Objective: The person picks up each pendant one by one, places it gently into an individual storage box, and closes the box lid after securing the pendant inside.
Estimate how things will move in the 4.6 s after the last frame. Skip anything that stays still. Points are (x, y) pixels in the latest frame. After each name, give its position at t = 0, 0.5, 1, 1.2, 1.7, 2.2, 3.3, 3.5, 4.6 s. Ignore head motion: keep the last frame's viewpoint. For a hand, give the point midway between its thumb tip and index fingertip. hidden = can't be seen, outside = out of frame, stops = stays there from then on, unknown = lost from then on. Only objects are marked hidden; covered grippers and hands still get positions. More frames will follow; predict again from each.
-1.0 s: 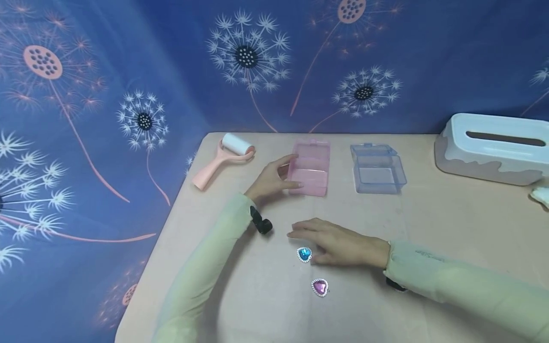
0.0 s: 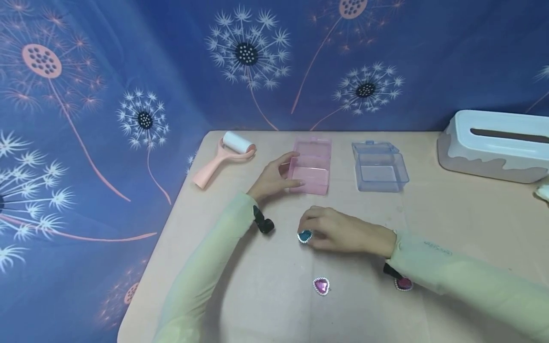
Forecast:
blue heart pendant: (305, 236) (307, 176) (305, 168) (301, 173) (298, 177) stops
right hand: (310, 241) (312, 178) (308, 172) (305, 175) (304, 179) (304, 178) (317, 262) (319, 282) (328, 289)

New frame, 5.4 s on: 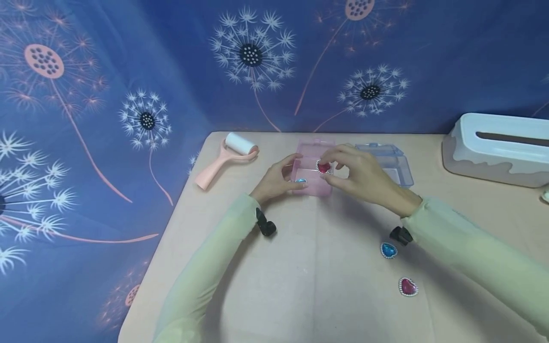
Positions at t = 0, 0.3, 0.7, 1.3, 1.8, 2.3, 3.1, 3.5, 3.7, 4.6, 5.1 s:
pink heart pendant: (323, 167) (321, 159) (316, 168) (315, 177) (313, 179) stops
blue heart pendant: (389, 251) (389, 251) (389, 251) (389, 251) (389, 251) (389, 251) (389, 251) (389, 251) (387, 251) (394, 243) (415, 197)
left hand: (311, 170) (311, 170) (311, 170) (310, 171) (310, 170) (307, 168) (387, 164) (389, 168) (385, 169) stops
right hand: (328, 171) (325, 162) (320, 171) (320, 182) (319, 183) (322, 173) (408, 228) (398, 253) (397, 256) (402, 248) (423, 199)

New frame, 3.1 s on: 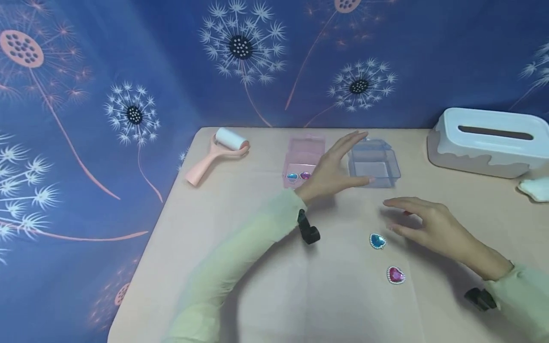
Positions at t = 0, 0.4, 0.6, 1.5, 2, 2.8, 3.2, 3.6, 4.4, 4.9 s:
blue heart pendant: (377, 241) (377, 241) (377, 240) (383, 232) (403, 187) (371, 157) (362, 167) (360, 170) stops
right hand: (396, 218) (387, 241) (386, 244) (391, 236) (410, 188) (377, 159) (369, 169) (366, 171) (374, 165) (392, 216)

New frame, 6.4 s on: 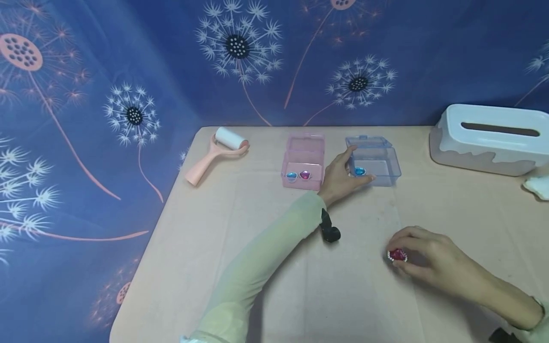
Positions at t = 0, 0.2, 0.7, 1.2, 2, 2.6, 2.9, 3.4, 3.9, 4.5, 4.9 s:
pink heart pendant: (397, 255) (400, 226) (396, 166) (381, 153) (374, 163) (374, 167) stops
right hand: (399, 262) (403, 232) (402, 170) (384, 155) (376, 168) (378, 170) (377, 169) (401, 121) (396, 125) (398, 116) (396, 123)

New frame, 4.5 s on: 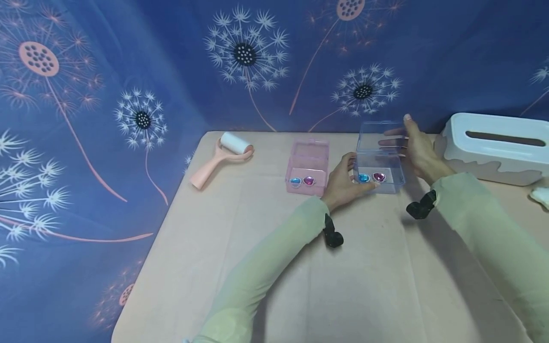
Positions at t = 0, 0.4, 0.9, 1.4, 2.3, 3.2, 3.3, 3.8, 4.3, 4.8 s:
left hand: (375, 169) (376, 169) (376, 169) (374, 173) (374, 172) (364, 195) (352, 195) (296, 165) (304, 170) (304, 170)
right hand: (403, 124) (400, 131) (400, 151) (397, 168) (393, 168) (412, 154) (408, 150) (349, 138) (337, 145) (338, 141)

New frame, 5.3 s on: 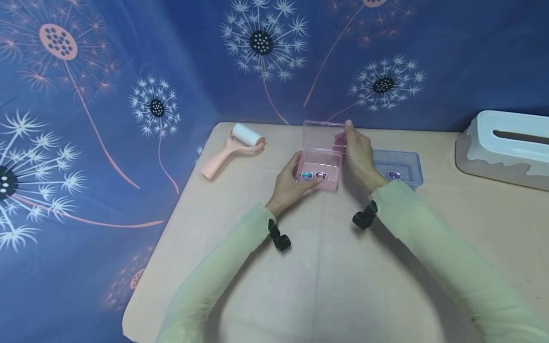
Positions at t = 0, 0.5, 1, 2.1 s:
right hand: (349, 128) (340, 136) (333, 154) unknown

